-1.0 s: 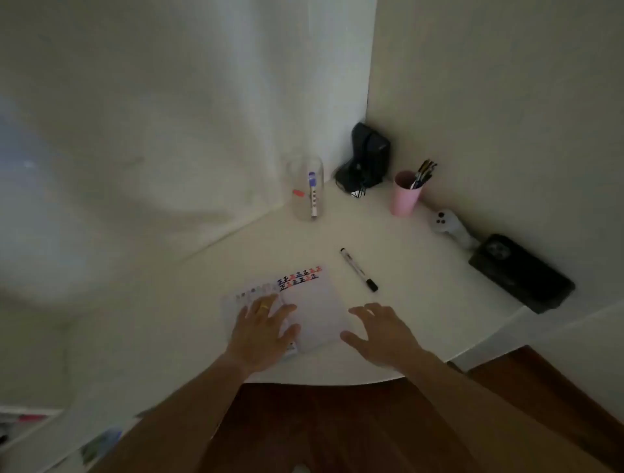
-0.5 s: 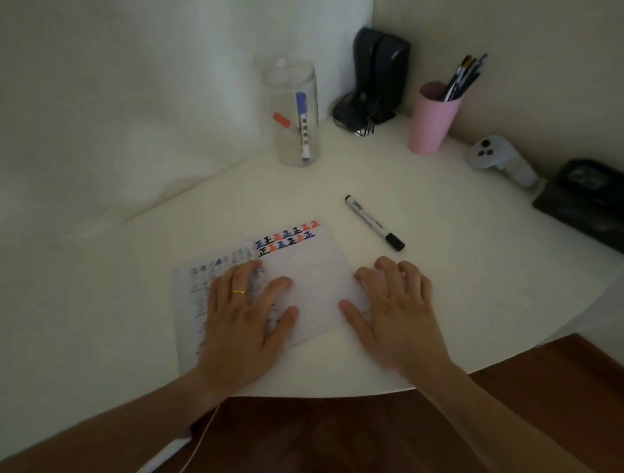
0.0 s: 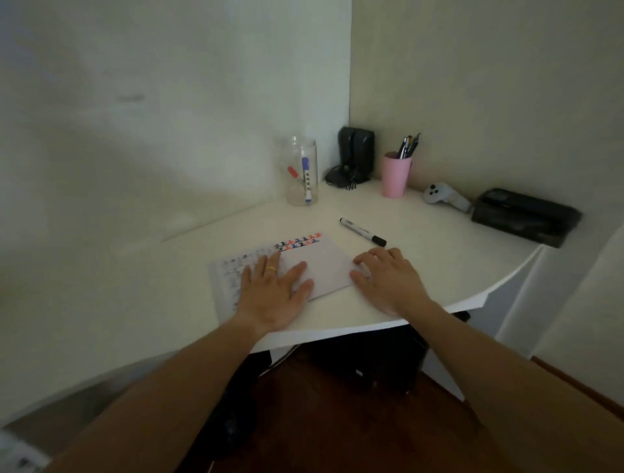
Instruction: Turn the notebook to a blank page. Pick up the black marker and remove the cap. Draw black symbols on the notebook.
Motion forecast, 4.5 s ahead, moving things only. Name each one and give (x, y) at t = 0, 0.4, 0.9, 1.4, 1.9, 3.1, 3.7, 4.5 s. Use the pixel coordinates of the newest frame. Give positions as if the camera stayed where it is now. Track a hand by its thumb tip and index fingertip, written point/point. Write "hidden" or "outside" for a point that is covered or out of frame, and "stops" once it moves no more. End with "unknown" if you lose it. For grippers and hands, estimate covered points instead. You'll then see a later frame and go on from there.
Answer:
black whiteboard marker: (362, 232) (362, 232) (356, 229) (338, 223) (312, 227) (362, 203) (352, 218) (354, 217)
black marker cap: (378, 241) (378, 241) (368, 246) (359, 250) (285, 237) (277, 220) (282, 239) (282, 239)
left hand: (307, 282)/(302, 263) (311, 285)/(302, 261) (298, 255)/(296, 243) (297, 249)/(297, 238) (293, 232)/(291, 231) (280, 218)/(278, 227) (288, 235)/(291, 236) (288, 235)/(291, 237)
right hand: (355, 273)/(359, 264) (355, 277)/(358, 260) (355, 233)/(356, 227) (326, 214)/(325, 208) (312, 218)/(310, 217) (343, 200)/(337, 203) (327, 226)/(325, 227) (329, 227)/(327, 229)

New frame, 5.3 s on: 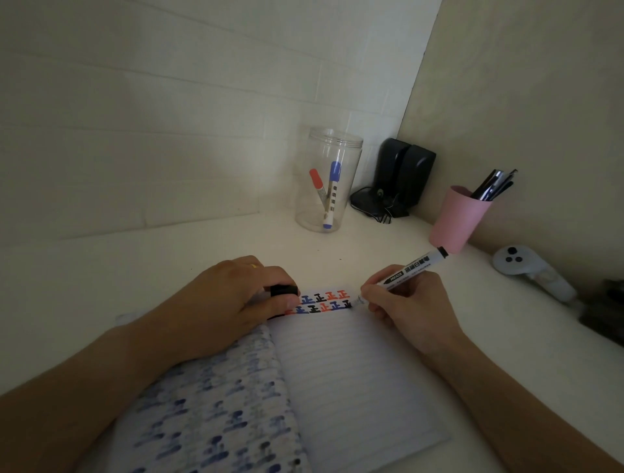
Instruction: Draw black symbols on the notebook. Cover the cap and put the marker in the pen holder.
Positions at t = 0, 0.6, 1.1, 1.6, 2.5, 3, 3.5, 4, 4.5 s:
black whiteboard marker: (403, 275) (393, 229) (372, 244) (350, 259) (339, 269) (315, 295) (362, 98) (336, 136) (318, 178)
black marker cap: (284, 291) (284, 283) (272, 270) (277, 271) (267, 264) (335, 252) (403, 103) (355, 117) (340, 164)
left hand: (298, 294)/(301, 297) (297, 282)/(295, 291) (280, 271)/(274, 273) (289, 274)/(288, 271) (289, 261)/(279, 286) (264, 249)/(268, 254) (252, 242)/(253, 244) (257, 244)/(256, 245) (262, 250)/(263, 242)
right hand: (367, 290)/(364, 294) (356, 233)/(357, 235) (369, 246)/(357, 242) (348, 262)/(332, 256) (343, 278)/(325, 262) (322, 290)/(328, 239) (382, 119)/(412, 94) (352, 118)/(351, 106) (349, 126)/(347, 125)

